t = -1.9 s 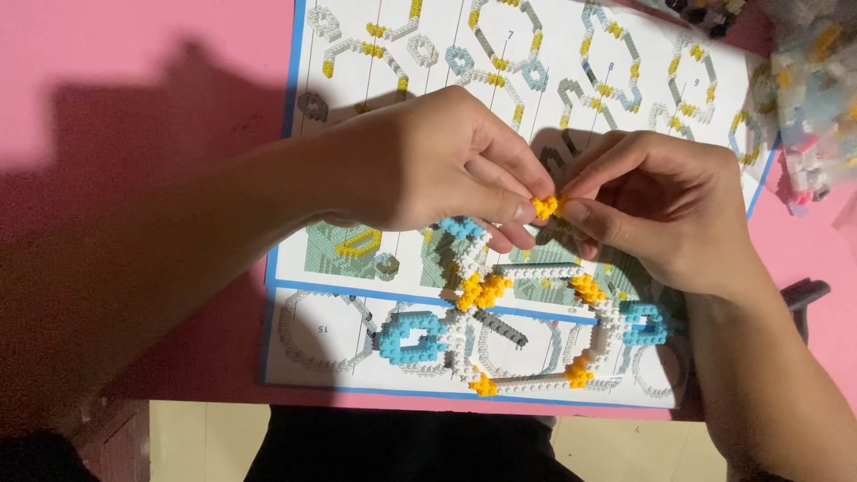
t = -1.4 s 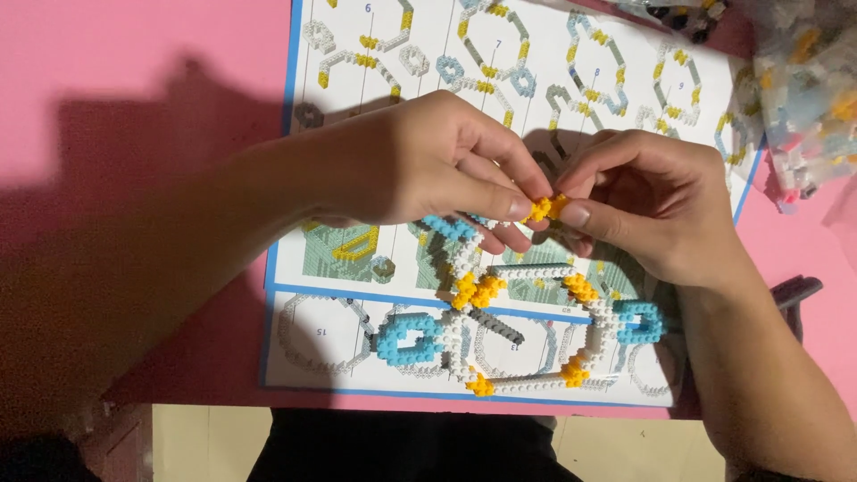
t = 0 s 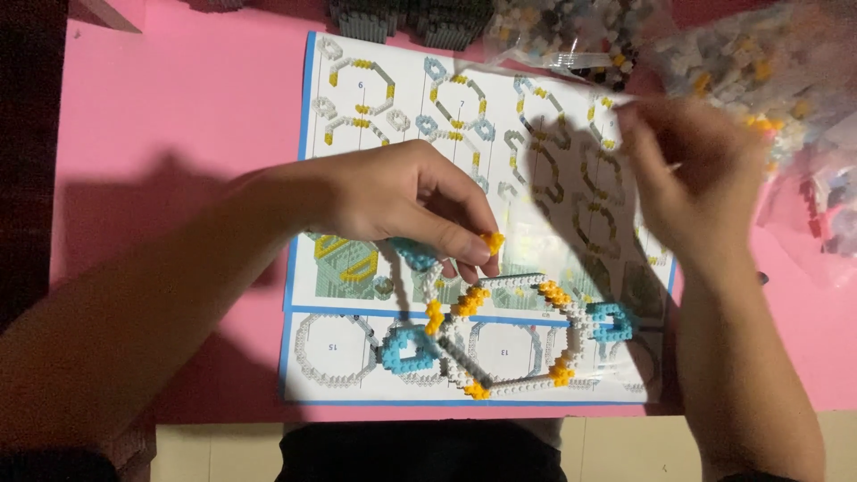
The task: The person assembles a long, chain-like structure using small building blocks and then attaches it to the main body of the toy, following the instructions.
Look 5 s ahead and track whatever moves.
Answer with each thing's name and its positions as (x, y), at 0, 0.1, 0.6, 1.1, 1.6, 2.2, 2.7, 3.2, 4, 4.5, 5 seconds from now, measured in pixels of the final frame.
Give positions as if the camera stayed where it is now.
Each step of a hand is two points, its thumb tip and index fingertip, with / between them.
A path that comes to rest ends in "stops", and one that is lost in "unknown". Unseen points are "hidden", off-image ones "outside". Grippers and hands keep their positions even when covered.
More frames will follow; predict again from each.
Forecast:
chain-like white, yellow, blue and gray block assembly: (431, 278) (437, 276) (440, 279) (436, 280) (439, 278) (450, 270) (440, 277) stops
tiny white block: hidden hidden hidden hidden (628, 125) (545, 207) (521, 225) (519, 230) (505, 231) stops
left hand: (476, 261)/(498, 263) (482, 259)/(503, 260) (482, 260)/(503, 265) (480, 258)/(504, 262) (488, 251)/(506, 256) (488, 233)/(512, 220) (487, 249)/(508, 235) (490, 251)/(505, 237) (486, 245)/(492, 233) (486, 247)/(492, 232) (488, 248)/(491, 243)
right hand: (626, 123)/(611, 127) (657, 86)/(637, 90) (640, 73)/(640, 78) (649, 80)/(644, 70) (634, 129)/(644, 136) (548, 221)/(548, 208) (529, 233)/(524, 217) (527, 241)/(525, 226) (514, 240)/(512, 230) (512, 237)/(511, 231) (506, 237)/(509, 230)

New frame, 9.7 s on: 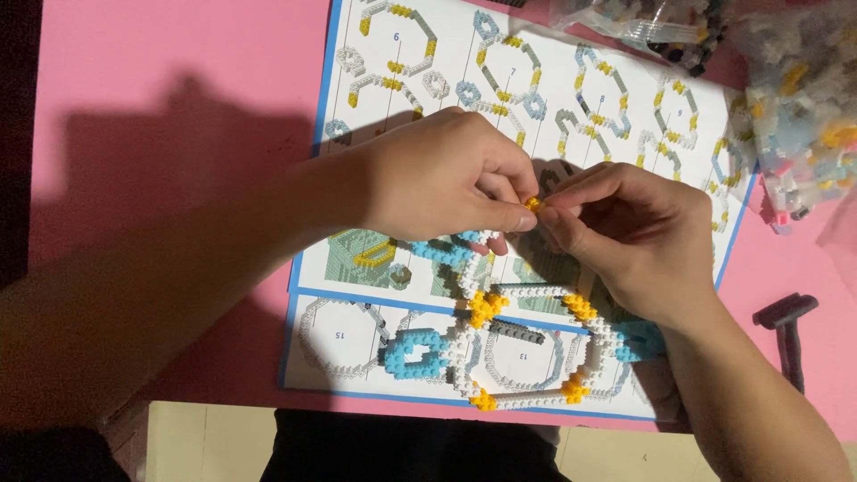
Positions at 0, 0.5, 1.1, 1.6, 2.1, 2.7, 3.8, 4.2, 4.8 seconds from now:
tiny white block: hidden hidden (569, 203) (558, 208) (559, 208) (556, 212) stops
left hand: (531, 228)/(528, 224) (532, 228)/(534, 221) (534, 229)/(542, 214) (539, 229)/(544, 215) (541, 228)/(542, 217) (540, 229)/(536, 227) stops
right hand: (547, 218)/(551, 209) (550, 219)/(551, 210) (577, 210)/(570, 197) (569, 217)/(568, 209) (567, 220)/(568, 209) (563, 220)/(564, 208) (562, 221)/(567, 213) stops

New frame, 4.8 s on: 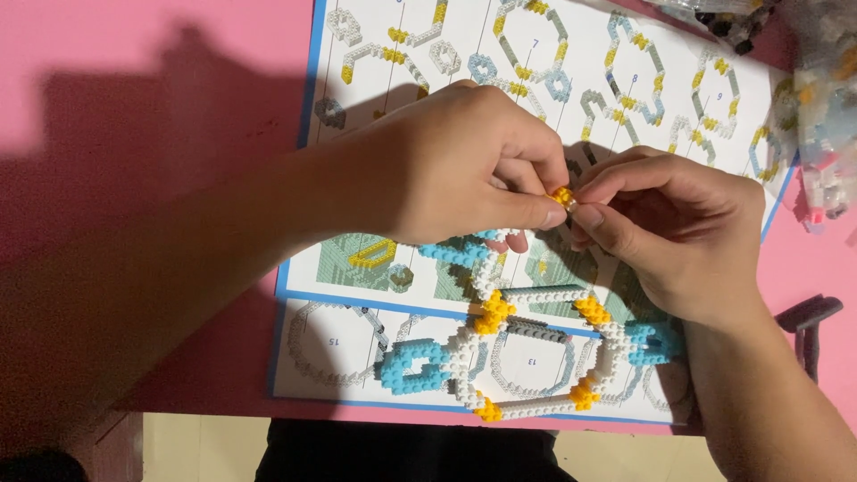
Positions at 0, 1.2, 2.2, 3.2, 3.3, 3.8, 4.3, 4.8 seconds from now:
chain-like white, yellow, blue and gray block assembly: (483, 266) (484, 267) (486, 266) (509, 267) (509, 266) (508, 268) (503, 272) (499, 273)
tiny white block: (572, 205) (575, 204) hidden hidden hidden (588, 206) (588, 214) (588, 215)
left hand: (561, 221)/(557, 219) (559, 223)/(556, 221) (577, 217)/(559, 224) (592, 218)/(594, 222) (591, 217)/(592, 222) (576, 225)/(587, 209) (578, 224)/(585, 220) (576, 225)/(583, 226)
right hand: (577, 212)/(583, 204) (580, 211)/(585, 202) (577, 215)/(577, 205) (596, 215)/(587, 204) (595, 215)/(585, 205) (598, 215)/(596, 213) (597, 222)/(595, 222) (599, 222)/(598, 225)

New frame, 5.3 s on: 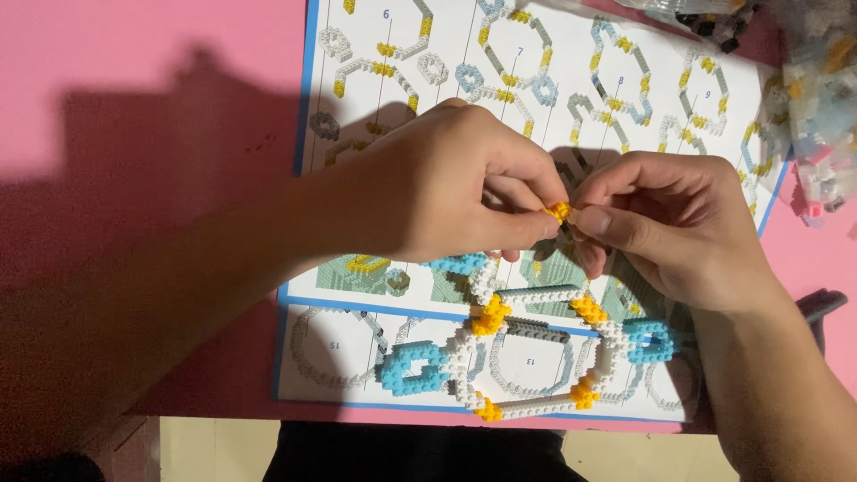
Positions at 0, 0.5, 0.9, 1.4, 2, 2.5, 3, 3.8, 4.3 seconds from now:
chain-like white, yellow, blue and gray block assembly: (482, 276) (483, 276) (481, 276) (480, 277) (479, 280) (481, 280) (477, 278) (437, 295) (447, 282)
tiny white block: (572, 216) (572, 216) (574, 217) (574, 219) (575, 223) (576, 227) (569, 222) (554, 263) (549, 257)
left hand: (553, 229)/(563, 229) (554, 231)/(564, 229) (556, 232)/(565, 232) (557, 234)/(564, 236) (574, 245)/(558, 247) (567, 244)/(563, 246) (558, 235)/(564, 232) (543, 265)/(538, 275) (541, 261)/(536, 269)
right hand: (583, 224)/(580, 222) (582, 225)/(581, 224) (584, 225)/(580, 224) (583, 225)/(582, 225) (588, 233)/(580, 229) (609, 204)/(587, 222) (671, 188)/(660, 179) outside outside

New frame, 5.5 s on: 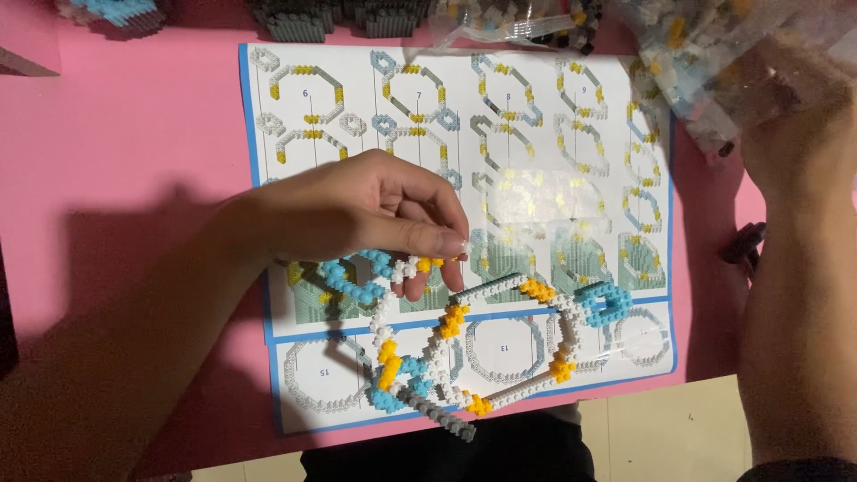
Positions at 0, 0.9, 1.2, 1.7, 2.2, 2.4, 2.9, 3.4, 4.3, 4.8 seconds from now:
chain-like white, yellow, blue and gray block assembly: (387, 295) (383, 304) (392, 300) (401, 293) (397, 289) (406, 284) (403, 274) (399, 275) (383, 295) (384, 296)
tiny white block: (466, 248) (472, 250) (473, 251) (473, 235) (469, 229) (471, 228) (459, 204) (448, 201) (451, 230) (450, 232)
tiny gray block: hidden hidden hidden (491, 193) (495, 208) (492, 206) (489, 196) (482, 196) (472, 216) (469, 229)
left hand: (457, 253)/(458, 262) (448, 258)/(463, 268) (444, 265)/(462, 261) (441, 258)/(470, 242) (438, 251)/(467, 236) (437, 252)/(477, 232) (439, 223)/(463, 213) (433, 221)/(451, 220) (434, 244)/(455, 247) (436, 249)/(458, 249)
right hand: (764, 77)/(735, 88) (799, 181)/(792, 147) (659, 225)/(655, 238) (504, 192)/(496, 183) (502, 213)/(499, 201) (502, 212)/(495, 199) (494, 205)/(494, 183) (492, 203)/(485, 186) (482, 218)/(478, 200) (481, 228)/(475, 212)

